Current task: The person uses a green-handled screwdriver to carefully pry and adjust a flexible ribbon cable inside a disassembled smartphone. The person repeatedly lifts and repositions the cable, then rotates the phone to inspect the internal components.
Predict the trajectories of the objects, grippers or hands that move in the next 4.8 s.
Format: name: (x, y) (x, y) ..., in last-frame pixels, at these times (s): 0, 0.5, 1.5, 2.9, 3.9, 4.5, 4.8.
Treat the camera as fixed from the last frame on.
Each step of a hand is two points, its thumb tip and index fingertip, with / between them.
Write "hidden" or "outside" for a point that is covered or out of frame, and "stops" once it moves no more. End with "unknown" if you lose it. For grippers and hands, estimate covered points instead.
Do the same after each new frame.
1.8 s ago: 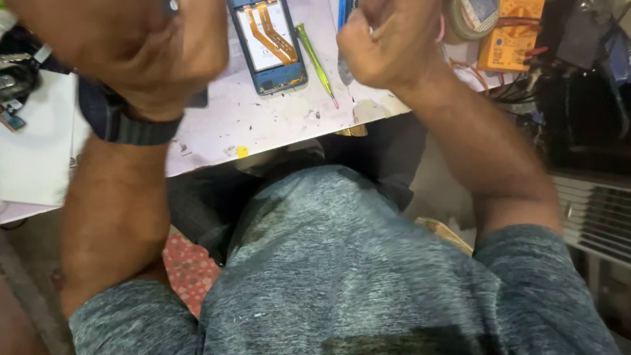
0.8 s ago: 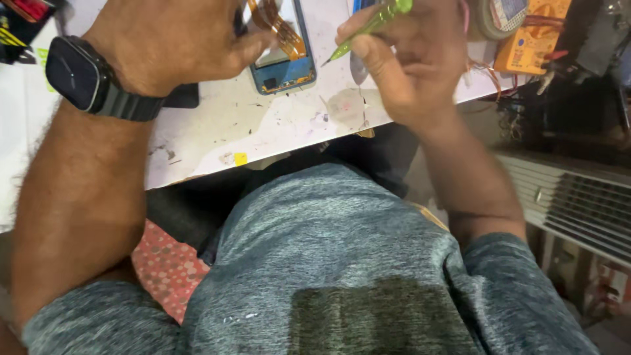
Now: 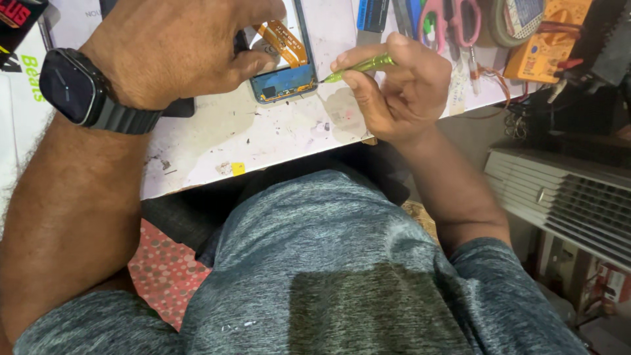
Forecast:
green-handled screwdriver: (363, 66) (360, 64) (332, 87) (329, 83) (331, 77) (344, 75) (340, 81)
opened blue smartphone with orange ribbon cables: (277, 41) (275, 40) (274, 41) (275, 39) (271, 16) (277, 9) (274, 8)
left hand: (269, 62)/(269, 21) (270, 61)/(269, 16) (268, 57)/(269, 15) (263, 56)/(270, 12) (265, 54)/(271, 13) (266, 57)/(278, 8) (262, 55)/(276, 7)
right hand: (348, 77)/(399, 46) (351, 74)/(394, 45) (339, 90)/(351, 75) (334, 94)/(340, 73) (333, 81)/(335, 64) (343, 80)/(339, 55) (340, 80)/(338, 57)

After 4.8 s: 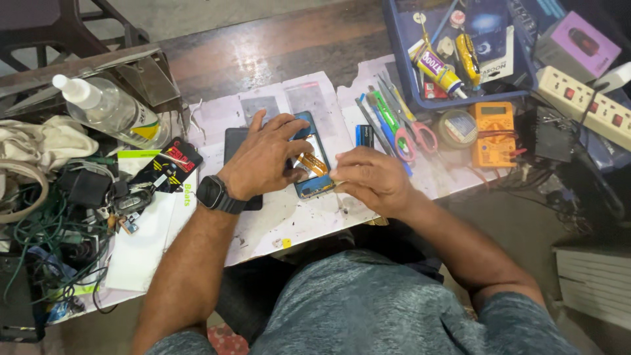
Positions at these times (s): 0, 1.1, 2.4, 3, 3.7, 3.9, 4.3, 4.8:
opened blue smartphone with orange ribbon cables: (307, 155) (306, 153) (304, 154) (304, 155) (297, 156) (297, 156) (299, 155) (305, 168)

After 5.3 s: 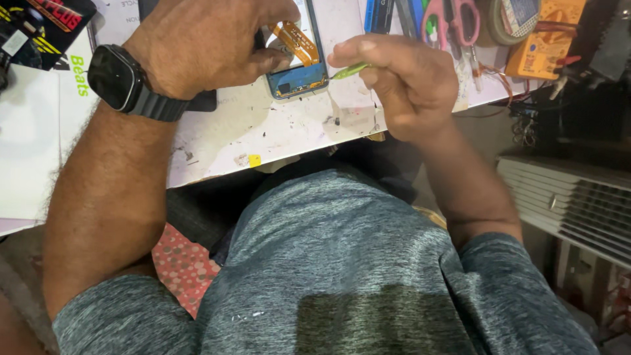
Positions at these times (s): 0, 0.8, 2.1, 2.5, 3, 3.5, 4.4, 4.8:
green-handled screwdriver: (355, 70) (395, 46) (406, 44) (391, 38) (360, 56) (348, 67) (345, 75) (343, 80)
opened blue smartphone with orange ribbon cables: (291, 41) hidden (261, 19) (261, 19) (282, 24) (294, 37) stops
left hand: (283, 61)/(285, 22) (316, 75)/(303, 69) (182, 26)/(169, 30) (148, 38)/(154, 39) (276, 61)/(277, 62) (274, 53)/(284, 53) (283, 57)/(285, 55) (281, 61)/(285, 56)
right hand: (364, 69)/(363, 49) (399, 40)/(428, 6) (419, 30)/(452, 0) (398, 28)/outside (369, 51)/(397, 16) (356, 70)/(382, 35) (352, 77)/(380, 45) (350, 84)/(372, 50)

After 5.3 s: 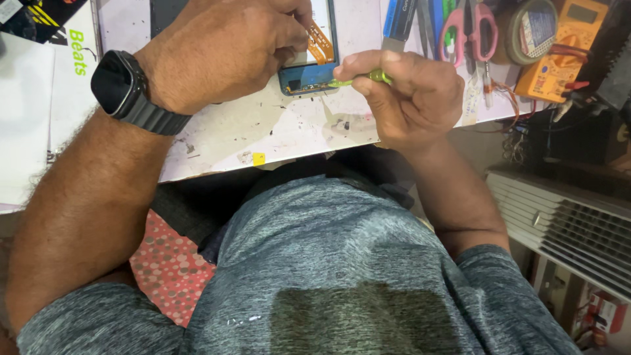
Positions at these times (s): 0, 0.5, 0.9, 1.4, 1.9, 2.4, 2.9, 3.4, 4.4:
green-handled screwdriver: (355, 80) (341, 86) (336, 87) (332, 88) (336, 88) (339, 87) (337, 88) (327, 91) (333, 80)
opened blue smartphone with orange ribbon cables: (310, 35) (308, 35) (309, 37) (310, 36) (313, 37) (313, 36) (313, 38) (314, 38) (299, 10)
left hand: (294, 52)/(300, 44) (287, 52)/(300, 44) (290, 51)/(301, 47) (290, 58)/(303, 49) (286, 54)/(299, 50) (290, 54)/(297, 52) (289, 57)/(298, 50) (286, 61)/(302, 52) (280, 60)/(297, 52)
right hand: (361, 81)/(392, 53) (334, 103)/(356, 75) (339, 91)/(351, 70) (340, 90)/(341, 75) (344, 95)/(349, 79) (349, 86)/(350, 73) (348, 90)/(349, 74) (346, 97)/(346, 82) (339, 83)/(341, 58)

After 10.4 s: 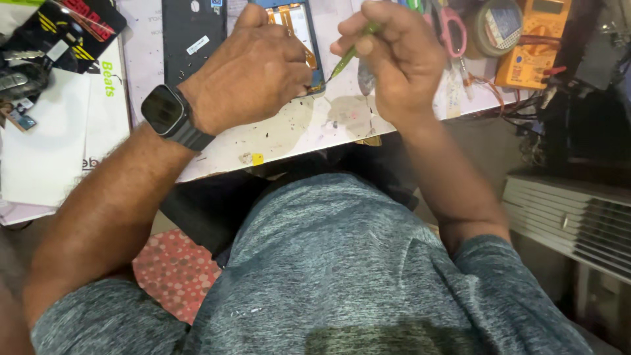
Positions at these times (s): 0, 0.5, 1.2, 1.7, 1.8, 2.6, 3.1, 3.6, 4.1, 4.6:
green-handled screwdriver: (352, 51) (299, 31) (300, 15) (297, 43) (300, 44) (336, 50) (341, 61) (326, 106) (322, 113) (319, 112)
opened blue smartphone with orange ribbon cables: (290, 35) (292, 15) (302, 19) (278, 37) (281, 38) (286, 63) (286, 63) (293, 73) stops
left hand: (303, 88)/(302, 84) (300, 82)/(297, 83) (307, 80)/(300, 76) (302, 85)/(296, 74) (304, 85)/(298, 70) (183, 82)/(177, 87) (188, 85)/(185, 91) (258, 101)/(263, 85) (270, 100)/(274, 85) (273, 99)/(276, 83)
right hand: (360, 37)/(365, 9) outside outside (287, 11)/(282, 20) (289, 13)/(282, 17) (332, 3)/outside (343, 47)/(353, 33) (337, 105)/(352, 82) (331, 115)/(351, 90) (329, 113)/(345, 88)

